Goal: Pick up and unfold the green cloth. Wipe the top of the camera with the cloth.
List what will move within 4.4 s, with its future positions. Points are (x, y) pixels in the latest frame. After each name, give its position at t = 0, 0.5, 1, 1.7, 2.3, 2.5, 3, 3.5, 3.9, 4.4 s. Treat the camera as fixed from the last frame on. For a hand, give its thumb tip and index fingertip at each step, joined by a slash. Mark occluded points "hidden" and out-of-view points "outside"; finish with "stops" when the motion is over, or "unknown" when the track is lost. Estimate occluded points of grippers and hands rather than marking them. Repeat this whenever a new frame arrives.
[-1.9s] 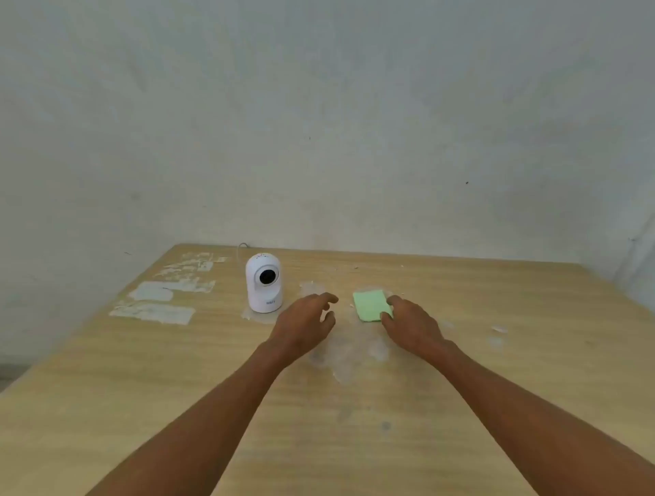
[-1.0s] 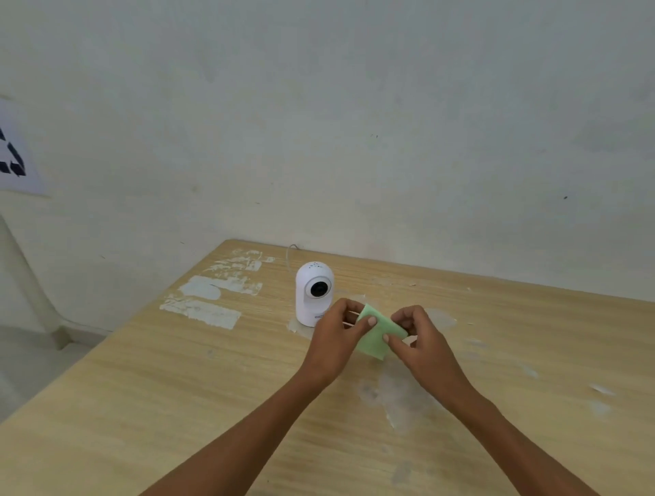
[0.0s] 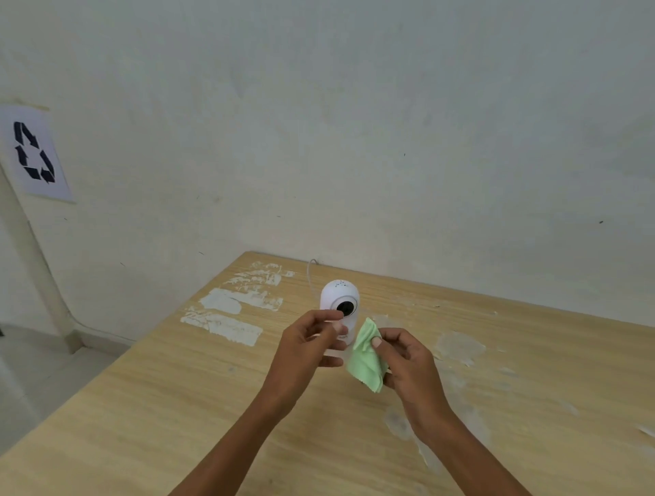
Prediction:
light green cloth: (366, 356) (366, 347) (374, 313) (339, 286) (360, 302) (349, 290) (345, 283) (336, 289) (340, 286) (323, 322)
left hand: (337, 326)/(344, 319) (350, 337)/(354, 331) (322, 306)/(320, 296) (332, 305)/(325, 287) (333, 306)/(326, 287) (332, 306)/(326, 288) (332, 306)/(325, 286) (324, 287)/(329, 269) (340, 281)/(343, 274) (315, 309)/(320, 302)
right hand: (377, 340)/(370, 336) (370, 339)/(358, 325) (381, 308)/(370, 300) (350, 285)/(337, 278) (362, 286)/(353, 282) (357, 283)/(347, 277) (345, 281)/(332, 274) (353, 285)/(338, 265) (373, 300)/(360, 283) (368, 303)/(355, 292)

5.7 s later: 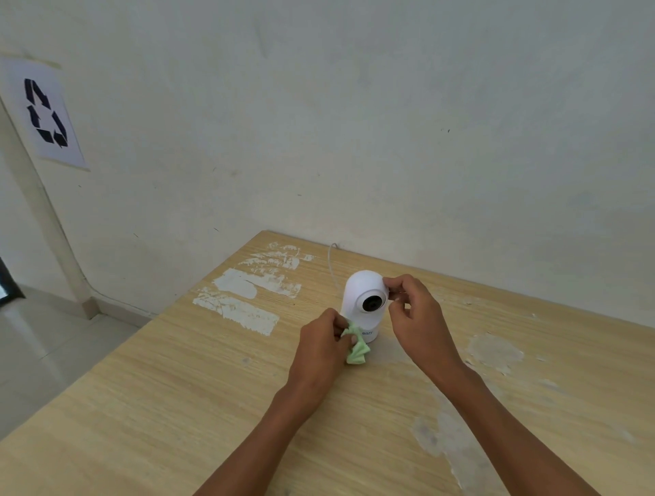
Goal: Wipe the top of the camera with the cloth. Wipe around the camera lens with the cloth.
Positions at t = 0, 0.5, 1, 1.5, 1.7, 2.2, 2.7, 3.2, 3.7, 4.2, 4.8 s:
light green cloth: (355, 345) (350, 349) (379, 361) (393, 345) (398, 318) (368, 322) (384, 325) (371, 325) (361, 320) (389, 299) (382, 332)
left hand: (350, 332)/(347, 328) (345, 338)/(350, 334) (370, 351)/(375, 343) (340, 317)/(346, 316) (349, 316)/(354, 274) (349, 325)/(351, 272) (351, 325)/(351, 272) (351, 325)/(352, 272) (351, 322)/(352, 272) (352, 323)/(353, 271) (331, 312)/(331, 277)
right hand: (398, 304)/(384, 288) (400, 305)/(388, 279) (387, 356)/(386, 350) (387, 350)/(387, 348) (397, 325)/(396, 322) (368, 324)/(368, 324) (383, 326)/(385, 330) (369, 322)/(373, 326) (358, 321)/(362, 321) (391, 301)/(393, 302) (389, 330)/(387, 329)

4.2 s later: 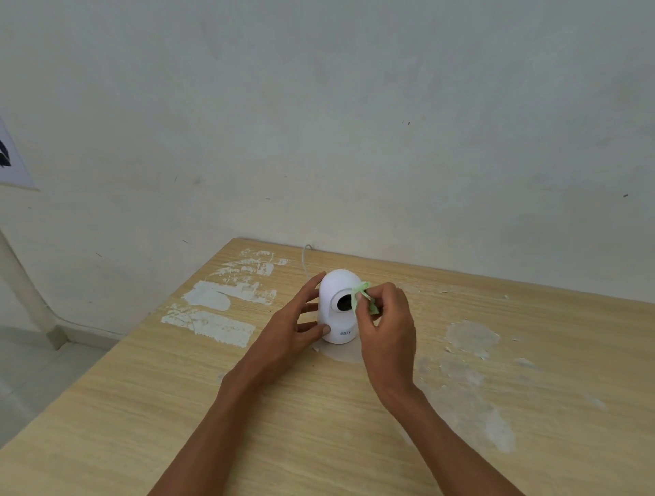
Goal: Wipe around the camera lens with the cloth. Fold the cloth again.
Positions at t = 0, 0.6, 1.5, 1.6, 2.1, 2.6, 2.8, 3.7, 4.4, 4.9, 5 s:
light green cloth: (363, 297) (359, 330) (364, 351) (368, 356) (373, 366) (366, 363) (361, 379) (356, 376) (362, 355) (373, 367) (379, 364)
left hand: (329, 325)/(325, 271) (306, 316)/(303, 280) (357, 337)/(355, 341) (364, 335)/(361, 344) (356, 335)/(357, 335) (346, 341)/(357, 351) (348, 347)/(355, 360) (356, 349)/(369, 327) (345, 336)/(351, 335) (361, 358)/(376, 366) (356, 344)/(378, 364)
right hand: (366, 298)/(368, 299) (366, 327)/(364, 327) (381, 360)/(384, 334) (375, 357)/(375, 339) (396, 335)/(384, 347) (407, 333)/(394, 332) (378, 344)/(372, 347) (374, 367)/(373, 373) (379, 345)/(365, 338) (373, 345)/(374, 342) (377, 342)/(376, 339)

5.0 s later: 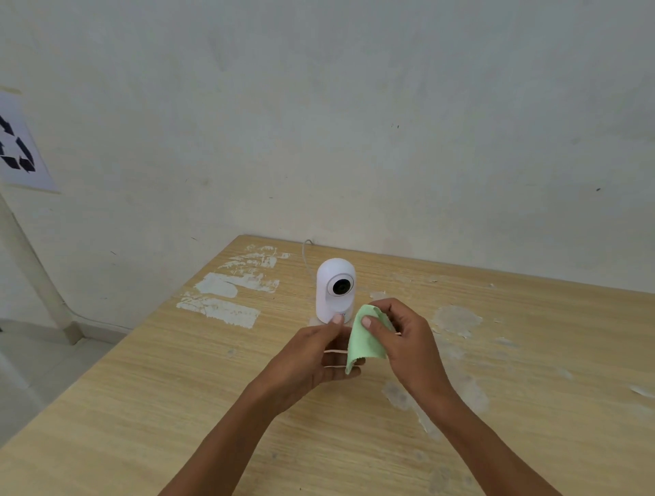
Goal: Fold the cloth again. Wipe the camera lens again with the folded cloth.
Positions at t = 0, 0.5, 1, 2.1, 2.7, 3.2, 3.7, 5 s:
light green cloth: (367, 335) (355, 337) (360, 302) (343, 294) (344, 295) (341, 297) (345, 309) (356, 304)
left hand: (348, 319)/(367, 337) (341, 322)/(353, 322) (332, 305)/(323, 264) (327, 297)/(321, 261) stops
right hand: (366, 317)/(364, 314) (345, 336)/(349, 327) (357, 303)/(356, 300) (345, 293)/(346, 292) (344, 296)/(344, 293) (340, 298)/(340, 294) (345, 306)/(343, 299) (357, 302)/(354, 296)

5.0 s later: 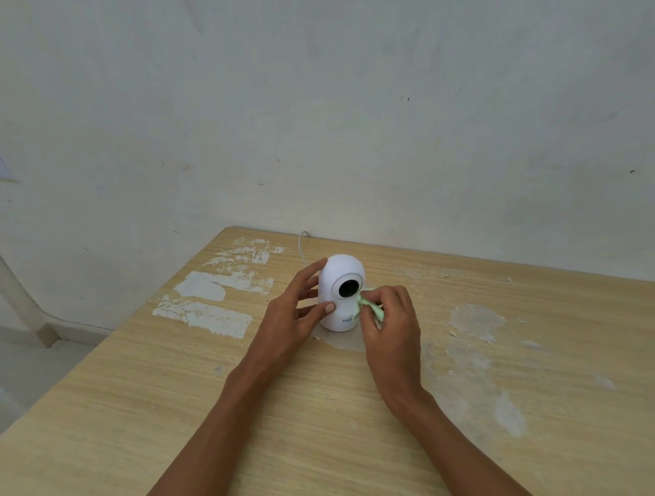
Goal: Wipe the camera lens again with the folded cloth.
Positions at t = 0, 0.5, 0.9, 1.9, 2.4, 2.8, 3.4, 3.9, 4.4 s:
light green cloth: (366, 309) (351, 326) (386, 297) (360, 310) (343, 325) (371, 318) (352, 320) (281, 316) (316, 324)
left hand: (332, 303)/(322, 258) (331, 304)/(322, 259) (336, 301)/(328, 258) (346, 276)/(335, 249) (352, 277)/(341, 249) (361, 279)/(339, 250) (326, 272)/(318, 263) (277, 307)/(267, 295) (308, 313)/(306, 307)
right hand: (367, 306)/(363, 299) (353, 319)/(352, 316) (391, 294)/(386, 288) (363, 310)/(363, 306) (353, 322)/(356, 319) (381, 315)/(381, 312) (356, 316)/(362, 312) (358, 268)/(347, 246) (340, 268)/(327, 254)

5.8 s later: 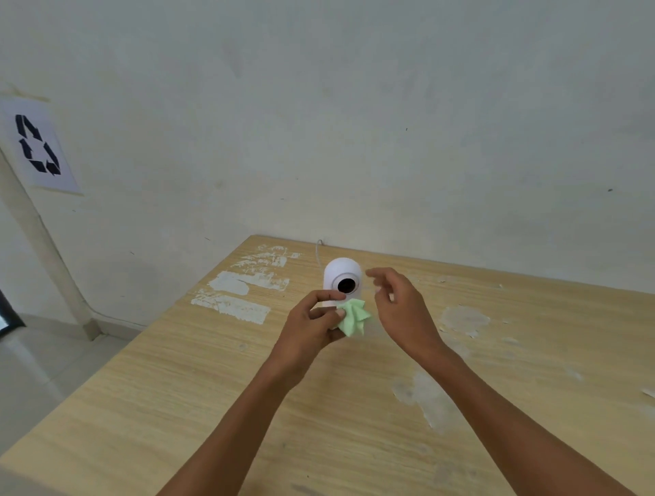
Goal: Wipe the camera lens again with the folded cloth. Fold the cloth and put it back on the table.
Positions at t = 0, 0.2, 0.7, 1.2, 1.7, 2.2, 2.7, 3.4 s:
light green cloth: (353, 317) (382, 316) (452, 340) (471, 337) (467, 338) (472, 340) (467, 329) (459, 334)
left hand: (342, 312)/(346, 301) (366, 312)/(380, 307) (432, 320)/(437, 323) (459, 302)/(460, 314) (457, 303)/(459, 318) (472, 317)/(461, 312) (459, 298)/(447, 306) (452, 337)/(449, 326)
right hand: (382, 287)/(366, 271) (393, 322)/(381, 298) (471, 319)/(456, 330) (486, 318)/(494, 293) (485, 314)/(482, 323) (483, 314)/(486, 313) (476, 330)/(470, 330) (473, 347)/(462, 336)

